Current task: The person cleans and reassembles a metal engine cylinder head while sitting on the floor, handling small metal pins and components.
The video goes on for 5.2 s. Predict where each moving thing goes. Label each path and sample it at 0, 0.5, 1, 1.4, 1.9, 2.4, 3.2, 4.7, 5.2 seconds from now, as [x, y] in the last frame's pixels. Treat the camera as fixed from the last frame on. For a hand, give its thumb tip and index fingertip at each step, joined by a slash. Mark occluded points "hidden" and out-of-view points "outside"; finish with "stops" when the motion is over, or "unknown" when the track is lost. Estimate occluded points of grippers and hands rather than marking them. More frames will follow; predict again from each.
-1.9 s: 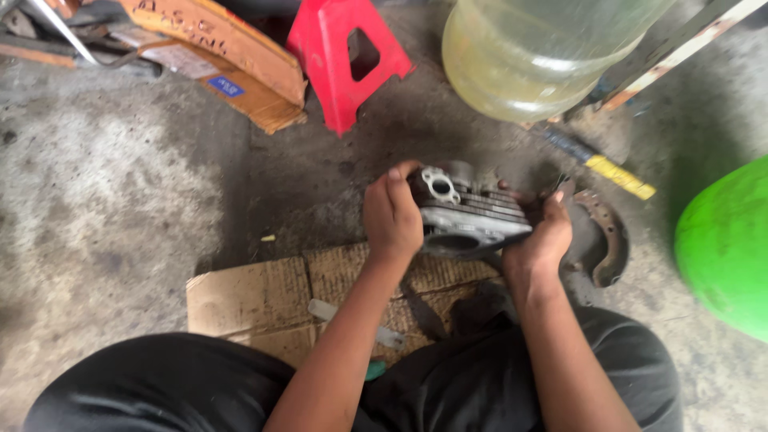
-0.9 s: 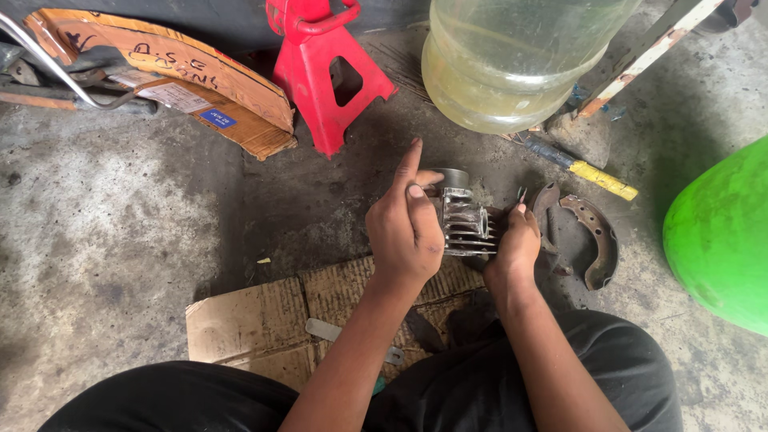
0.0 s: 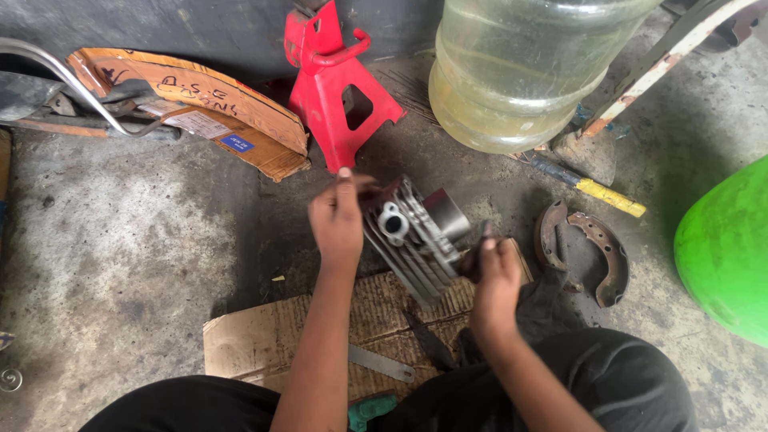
finned metal engine cylinder: [414, 238] [406, 212] [405, 229] [428, 265] [453, 271] [447, 256] [458, 261] [464, 228] [462, 218]
small folded sandpaper piece: [486, 229] [490, 214] [519, 209] [502, 224] [506, 213] [488, 202] [515, 210] [519, 196] [498, 204]
left hand: [346, 170]/[370, 179] [380, 182]/[370, 179] [366, 191]/[382, 178] [395, 228]/[417, 232] [442, 211]/[447, 186] [429, 247]/[436, 190] [457, 231]/[456, 195] [436, 152]/[442, 163] [466, 207]/[437, 173]
right hand: [490, 244]/[478, 246] [494, 228]/[480, 232] [517, 222]/[502, 221] [505, 237]/[492, 238] [510, 225]/[496, 227] [491, 214]/[479, 218] [538, 207]/[523, 219] [528, 200]/[519, 195] [507, 201]/[494, 199]

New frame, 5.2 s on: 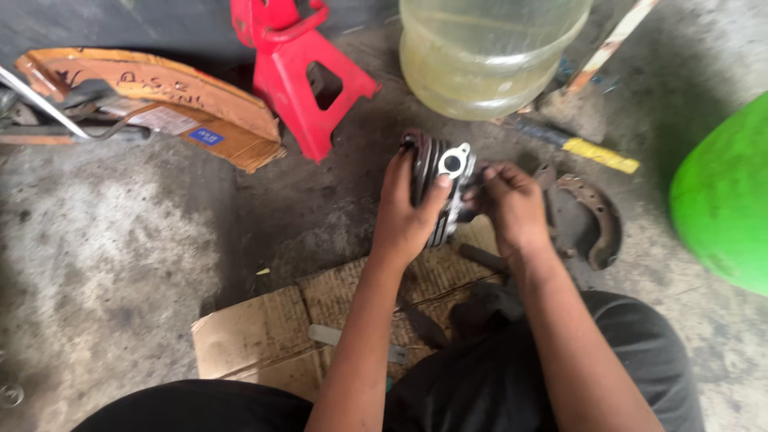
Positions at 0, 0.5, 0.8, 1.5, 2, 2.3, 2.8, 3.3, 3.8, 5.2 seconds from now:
finned metal engine cylinder: [440, 190] [421, 222] [400, 220] [403, 213] [418, 205] [422, 204] [422, 201] [420, 196] [425, 186] [416, 187]
small folded sandpaper piece: [479, 172] [451, 208] [433, 203] [444, 199] [458, 194] [462, 193] [461, 192] [461, 183] [451, 183] [441, 193]
left hand: [442, 177]/[411, 145] [419, 181]/[407, 179] [399, 175]/[391, 178] [351, 163]/[367, 163] [383, 171]/[399, 165] [410, 165]/[418, 165] [410, 154]/[409, 177] [434, 177]/[399, 135] [390, 155]/[374, 167] [412, 186]/[389, 165]
right hand: [487, 168]/[474, 167] [459, 204]/[450, 205] [441, 200]/[431, 199] [452, 197]/[442, 195] [465, 191]/[456, 190] [467, 192]/[460, 190] [467, 189]/[458, 187] [471, 184]/[468, 180] [457, 181]/[454, 183] [441, 202]/[448, 213]

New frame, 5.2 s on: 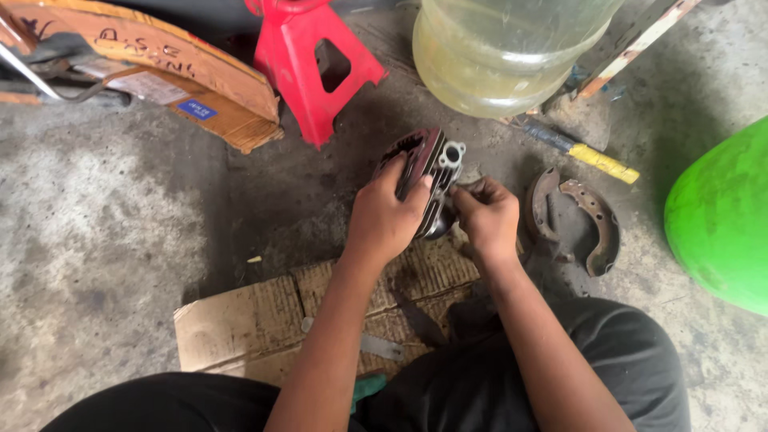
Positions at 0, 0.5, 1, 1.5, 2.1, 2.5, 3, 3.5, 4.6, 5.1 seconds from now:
small folded sandpaper piece: [451, 190] [436, 223] [443, 208] [451, 194] hidden hidden hidden hidden [434, 221] [482, 199]
right hand: [451, 199]/[457, 211] [445, 209]/[452, 222] [444, 213]/[451, 223] [453, 203]/[455, 213] [449, 211]/[454, 220] [445, 214]/[448, 217] [447, 214]/[454, 226] [445, 215]/[450, 220] [442, 212]/[453, 228] [479, 198]/[482, 209]

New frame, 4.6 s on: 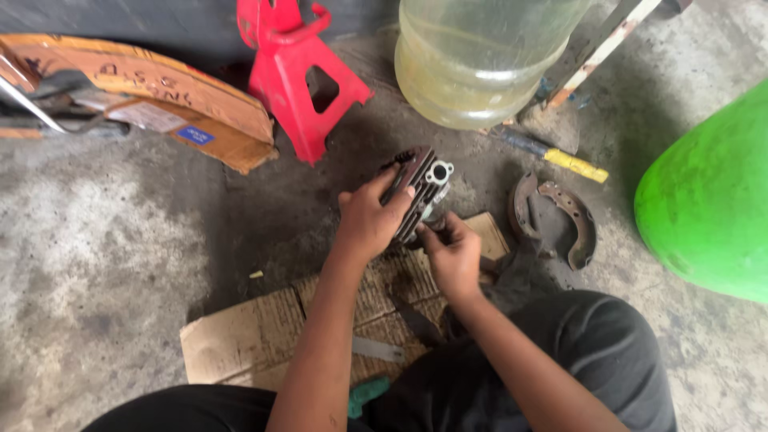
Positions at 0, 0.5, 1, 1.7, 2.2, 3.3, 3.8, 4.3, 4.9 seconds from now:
finned metal engine cylinder: [416, 194] [415, 192] [417, 192] [397, 196] [398, 194] [396, 198] stops
small folded sandpaper piece: [419, 226] [461, 203] [505, 179] [458, 197] [423, 200] [429, 190] [432, 190] [422, 202] [409, 216]
left hand: [408, 189]/[394, 167] [411, 185]/[394, 163] [420, 181]/[377, 138] [395, 177]/[376, 146] [387, 170]/[369, 180] [385, 174]/[371, 185] [386, 174]/[370, 184] [387, 175]/[368, 187] [387, 178]/[367, 191]
right hand: [426, 217]/[437, 231] [459, 203]/[462, 213] [514, 183]/[510, 183] [464, 195]/[463, 194] [430, 205]/[429, 199] [438, 202]/[435, 188] [436, 207]/[434, 196] [430, 211]/[427, 201] [428, 218]/[422, 213]

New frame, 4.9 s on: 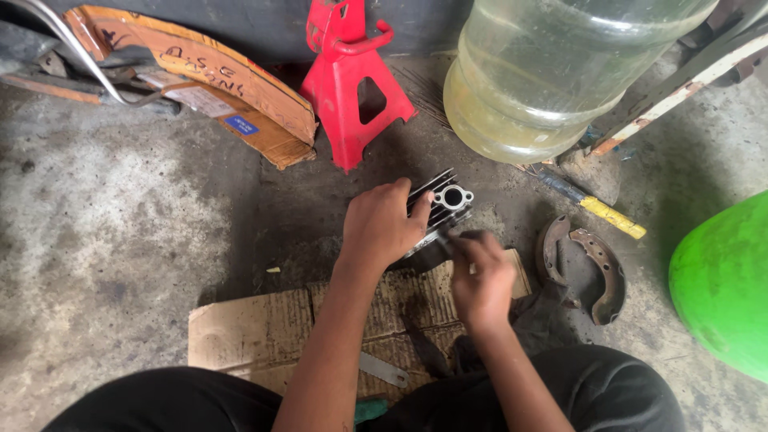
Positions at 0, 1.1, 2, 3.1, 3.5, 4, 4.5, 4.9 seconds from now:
small folded sandpaper piece: [445, 235] hidden hidden [469, 213] [472, 209] [467, 218] [462, 216] [461, 223]
right hand: [463, 240]/[459, 235] [471, 235]/[463, 226] [485, 242]/[472, 209] [475, 247]/[470, 218] [479, 243]/[473, 215] [475, 250]/[464, 223] [469, 255]/[459, 216] [465, 261]/[459, 222]

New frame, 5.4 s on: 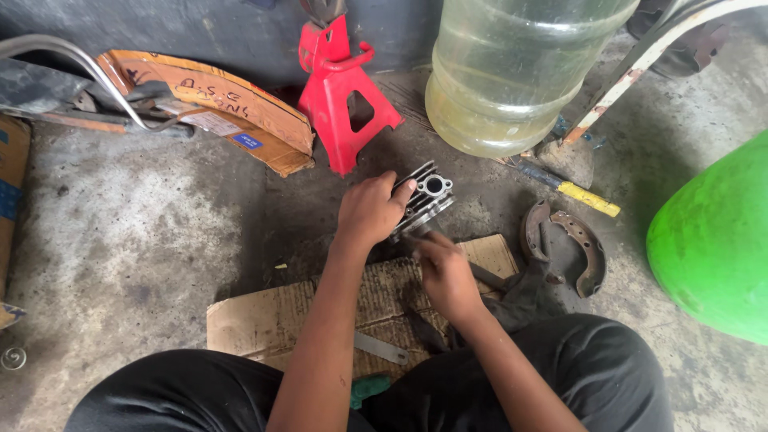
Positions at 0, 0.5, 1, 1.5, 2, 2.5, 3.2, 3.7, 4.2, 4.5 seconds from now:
finned metal engine cylinder: [418, 204] [415, 205] [418, 204] [416, 203] [413, 204] [412, 204] [414, 206] [408, 209] [440, 233] [425, 227]
small folded sandpaper piece: [427, 217] [417, 223] [420, 219] [423, 214] [394, 236] [425, 213] [397, 237] [449, 219] [494, 203] [474, 195]
left hand: [412, 182]/[392, 193] [408, 184]/[389, 195] [409, 182]/[391, 192] [406, 183]/[388, 195] [406, 185]/[387, 172] [385, 169]/[380, 183] [393, 168]/[379, 170] [384, 170]/[377, 178] [380, 180]/[401, 200] [360, 168]/[384, 198]
right hand: [429, 255]/[418, 244] [429, 256]/[411, 222] [404, 251]/[403, 231] [417, 235]/[417, 218] [403, 251]/[401, 235] [416, 236]/[415, 217] [408, 254]/[401, 237] [482, 216]/[474, 215] [500, 213]/[496, 207] [485, 201]/[476, 199]

